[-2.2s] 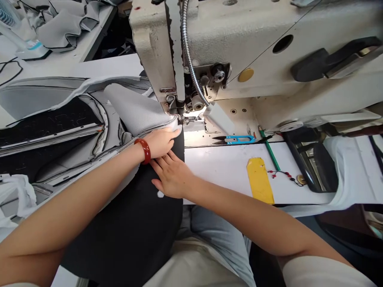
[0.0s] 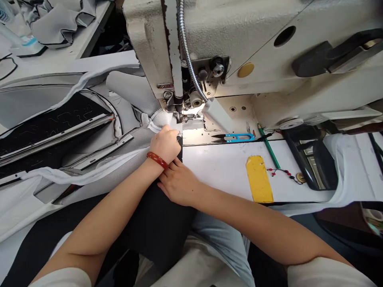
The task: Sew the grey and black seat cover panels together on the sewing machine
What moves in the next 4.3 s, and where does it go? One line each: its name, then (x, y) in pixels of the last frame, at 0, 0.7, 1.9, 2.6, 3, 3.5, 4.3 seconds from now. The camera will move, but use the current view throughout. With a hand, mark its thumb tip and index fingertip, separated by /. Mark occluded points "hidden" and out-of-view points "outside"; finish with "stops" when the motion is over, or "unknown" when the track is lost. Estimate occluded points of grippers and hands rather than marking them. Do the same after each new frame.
grey seat cover with black quilted centre: (90, 134) (89, 127) (85, 126) (74, 125) (79, 126) (84, 128) (88, 125)
black fabric panel: (153, 219) (155, 209) (154, 200) (157, 197) (161, 201) (165, 200) (171, 192)
left hand: (174, 139)/(177, 138) (172, 140)/(176, 139) (173, 132)/(180, 131) (164, 132)/(171, 131) (165, 147)/(179, 131) (173, 145)/(182, 133) (167, 138)/(179, 126)
right hand: (156, 183)/(157, 172) (164, 193)/(157, 178) (165, 182)/(159, 169) (160, 169)/(155, 158) (157, 204)/(146, 189) (160, 201)/(151, 187) (163, 190)/(152, 178)

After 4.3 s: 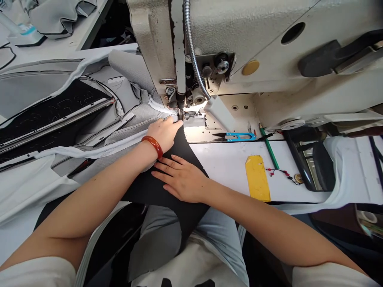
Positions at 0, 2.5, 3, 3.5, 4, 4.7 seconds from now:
grey seat cover with black quilted centre: (90, 118) (10, 147) (13, 155) (59, 135) (81, 132) (91, 125)
black fabric panel: (171, 187) (157, 176) (157, 176) (176, 165) (149, 192) hidden
left hand: (168, 135)/(181, 123) outside/(30, 176) outside (156, 152)/(169, 141) (159, 151)/(172, 147) (174, 134)/(180, 130)
right hand: (163, 186)/(153, 173) (85, 193)/(88, 180) (72, 194)/(70, 216) (160, 199)/(153, 178) (124, 191)/(131, 172) unknown

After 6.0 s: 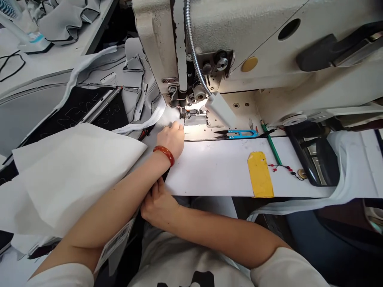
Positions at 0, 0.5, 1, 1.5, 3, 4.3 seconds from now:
grey seat cover with black quilted centre: (87, 132) (87, 136) (87, 143) (87, 141) (93, 127) (98, 114)
black fabric panel: (153, 199) (160, 212) (166, 199) (169, 197) (151, 176) (158, 151)
left hand: (174, 135)/(179, 132) (177, 133)/(179, 131) (178, 134)/(181, 128) (176, 140)/(180, 132) (171, 153)/(186, 143) (174, 125)/(181, 129)
right hand: (144, 202)/(145, 195) (160, 197)/(158, 186) (163, 198)/(161, 187) (167, 192)/(164, 179) (172, 164)/(171, 167) (173, 147)/(168, 143)

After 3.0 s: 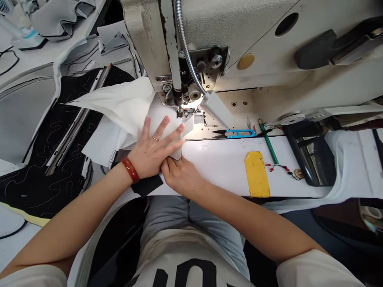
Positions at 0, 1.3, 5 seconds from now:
grey seat cover with black quilted centre: (87, 128) (93, 114) hidden
black fabric panel: (147, 177) (155, 152) hidden
left hand: (167, 153)/(183, 143) (171, 124)/(178, 129) unknown
right hand: (169, 165)/(167, 168) (170, 147)/(165, 143) (106, 266)/(117, 264)

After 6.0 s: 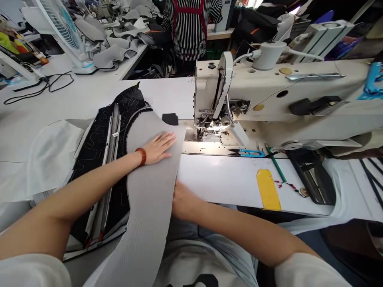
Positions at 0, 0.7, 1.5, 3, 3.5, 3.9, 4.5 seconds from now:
grey seat cover with black quilted centre: (117, 175) (129, 179) (140, 172) (142, 165) (147, 161) (145, 177) (145, 187)
black fabric panel: (172, 195) (194, 190) (198, 183) (201, 174) (204, 174) (210, 168) (212, 199)
left hand: (172, 153)/(177, 138) (187, 162)/(193, 140) (196, 162)/(198, 145) (199, 147)/(197, 136) (197, 147)/(198, 142) (196, 142)/(197, 136) (95, 141)/(74, 156)
right hand: (159, 202)/(156, 199) (187, 215)/(185, 212) (190, 197)/(188, 198) (195, 183)/(196, 189) (198, 173)/(200, 180) (198, 162)/(195, 169) (194, 191)/(182, 198)

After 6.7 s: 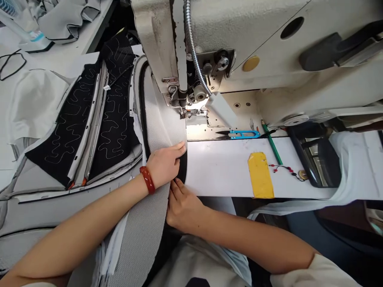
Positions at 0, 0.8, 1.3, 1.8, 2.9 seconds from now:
grey seat cover with black quilted centre: (99, 163) (106, 148) (91, 155) (91, 159) (100, 145)
black fabric panel: (174, 207) (168, 218) (162, 204) (156, 192) (161, 187)
left hand: (176, 158)/(187, 149) (178, 128)/(183, 127) (180, 138)/(181, 130) (154, 166)/(169, 151) (171, 152)/(181, 149)
right hand: (167, 201)/(164, 191) (168, 163)/(167, 160) unknown

